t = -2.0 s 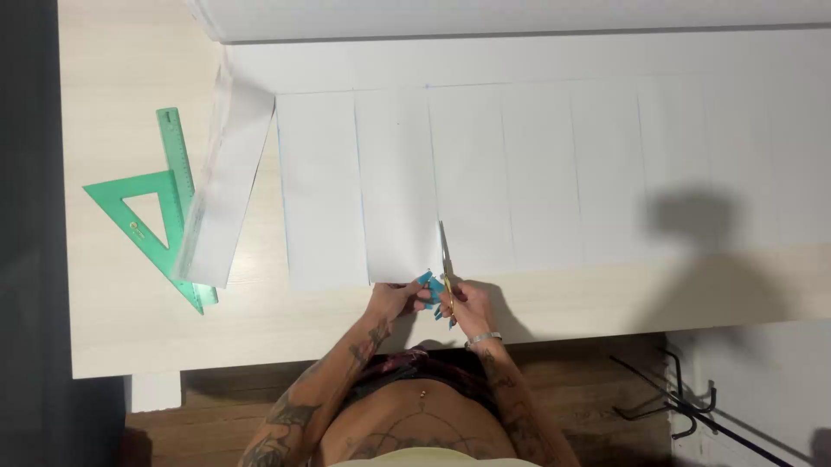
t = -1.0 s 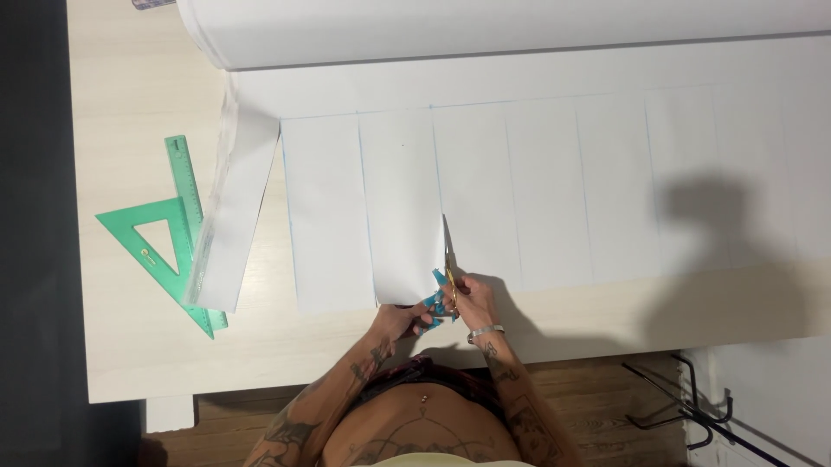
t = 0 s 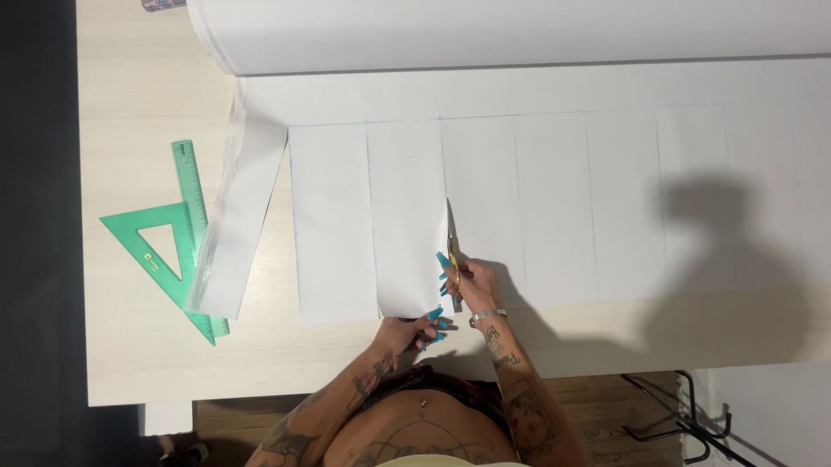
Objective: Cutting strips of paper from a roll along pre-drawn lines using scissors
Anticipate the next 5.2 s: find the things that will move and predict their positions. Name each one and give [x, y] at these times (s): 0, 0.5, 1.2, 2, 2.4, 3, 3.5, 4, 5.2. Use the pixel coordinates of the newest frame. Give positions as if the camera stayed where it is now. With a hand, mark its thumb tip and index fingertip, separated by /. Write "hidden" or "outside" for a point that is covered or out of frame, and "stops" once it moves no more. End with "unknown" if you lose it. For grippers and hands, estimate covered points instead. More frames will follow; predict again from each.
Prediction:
gold-handled scissors: [453, 245] [451, 229] [449, 207] [448, 191] [447, 181] [444, 169] [444, 159] [442, 152] [442, 149]
right hand: [439, 261]/[448, 275] [438, 244]/[447, 259] [435, 222]/[444, 236] [433, 205]/[443, 221] [432, 195]/[442, 211] [429, 181]/[440, 198] [429, 172]/[440, 190] [430, 164]/[441, 181] [428, 161]/[441, 179]

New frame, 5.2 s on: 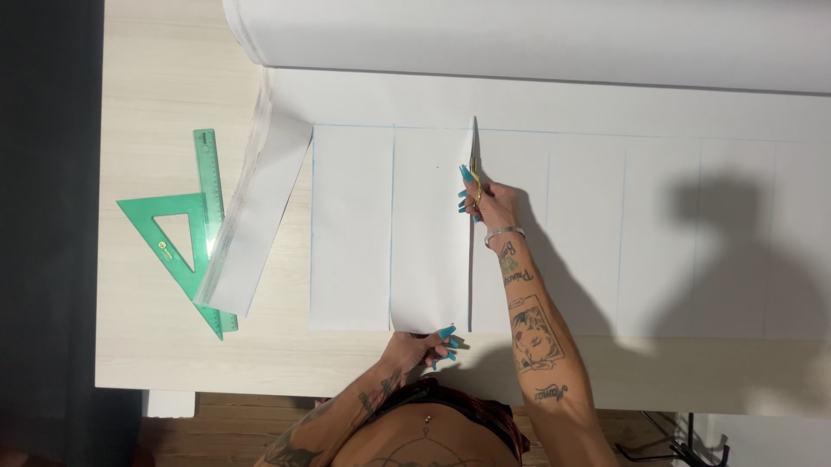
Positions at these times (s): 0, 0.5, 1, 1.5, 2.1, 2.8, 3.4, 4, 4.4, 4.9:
gold-handled scissors: [475, 165] [475, 164] [474, 163] [492, 298] [564, 395] [555, 362] stops
left hand: [448, 334]/[447, 341] [447, 335]/[446, 341] [448, 334]/[447, 339] [451, 361]/[452, 359] [489, 328]/[467, 326] [523, 335]/[527, 346] [535, 338]/[527, 342] [528, 338]/[522, 341] stops
right hand: [460, 176]/[470, 195] [460, 174]/[470, 193] [460, 174]/[468, 195] [496, 315]/[502, 339] [562, 410]/[555, 421] [549, 381]/[553, 403] [545, 381]/[553, 397] [546, 380]/[554, 400] [545, 380]/[549, 397] [543, 380]/[545, 393]

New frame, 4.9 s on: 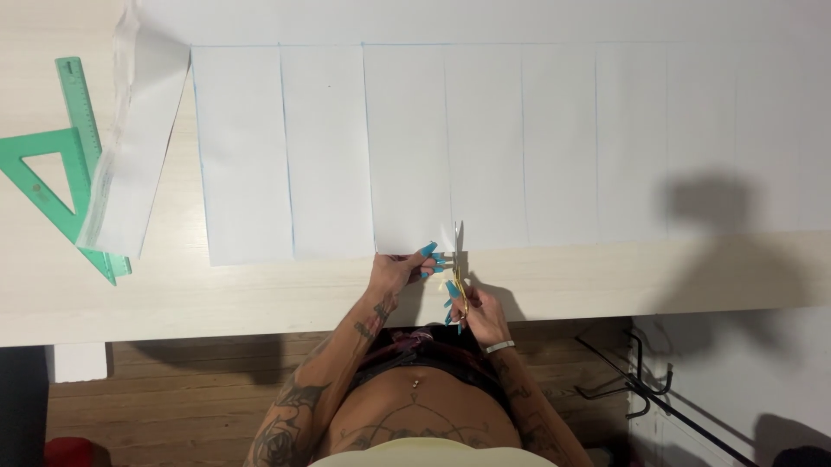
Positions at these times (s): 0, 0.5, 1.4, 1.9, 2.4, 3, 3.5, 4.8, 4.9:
gold-handled scissors: [458, 271] [458, 272] [456, 255] [457, 247] [457, 235] [458, 220] [458, 213] [455, 180] [455, 179]
right hand: [449, 291]/[455, 307] [449, 293]/[454, 305] [445, 273]/[450, 289] [444, 265]/[451, 281] [445, 250]/[451, 268] [445, 237]/[453, 255] [443, 228]/[453, 246] [441, 196]/[449, 218] [442, 195]/[450, 216]

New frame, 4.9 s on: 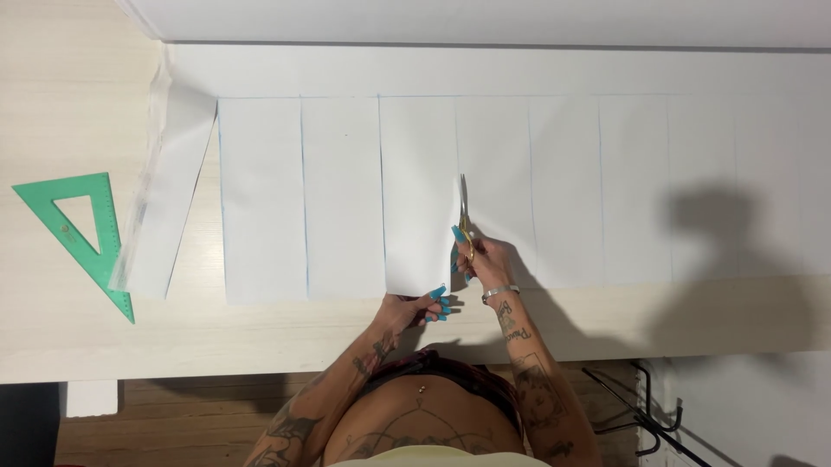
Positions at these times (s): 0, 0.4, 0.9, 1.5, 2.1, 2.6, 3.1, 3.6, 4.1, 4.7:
gold-handled scissors: [465, 222] [464, 213] [463, 201] [463, 190] [464, 178] [463, 168] [462, 157] [462, 145] [462, 134] [460, 125]
right hand: [452, 238]/[460, 257] [451, 229]/[461, 249] [450, 216]/[455, 238] [451, 204]/[456, 225] [449, 193]/[455, 211] [449, 182]/[456, 200] [449, 171]/[457, 189] [448, 159]/[457, 178] [447, 150]/[456, 168] [445, 140]/[453, 159]

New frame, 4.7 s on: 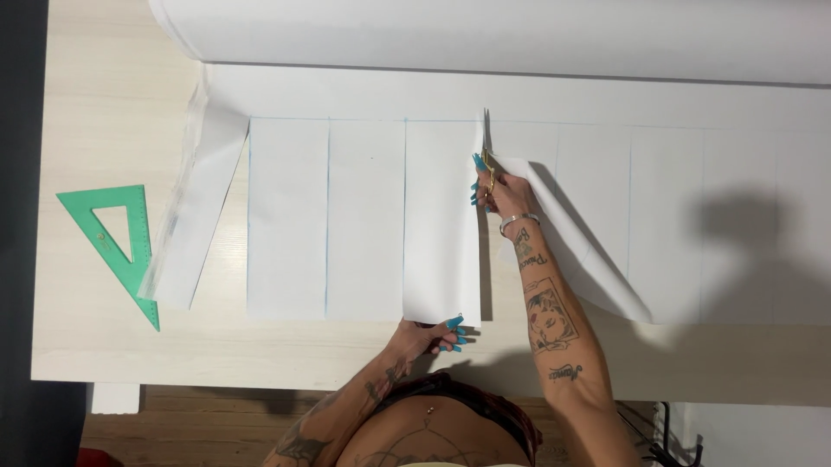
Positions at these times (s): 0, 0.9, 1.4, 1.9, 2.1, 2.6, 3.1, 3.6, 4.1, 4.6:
gold-handled scissors: [487, 153] [487, 146] [484, 142] [486, 143] [481, 158] [539, 336] [584, 426] [591, 387] [588, 368] [557, 347]
left hand: [458, 323]/[455, 333] [457, 326]/[453, 333] [455, 323]/[452, 329] [453, 320]/[452, 331] [453, 325]/[453, 331] [426, 331]/[430, 334] [478, 343]/[478, 333] [513, 366]/[513, 363] [519, 304]/[520, 316] [531, 313]/[523, 319]
right hand: [471, 168]/[478, 186] [471, 160]/[479, 180] [468, 155]/[477, 177] [471, 153]/[474, 173] [470, 165]/[475, 204] [549, 354]/[539, 370] [584, 444]/[564, 459] [585, 391]/[574, 416] [588, 387]/[592, 401] [553, 368]/[553, 385]

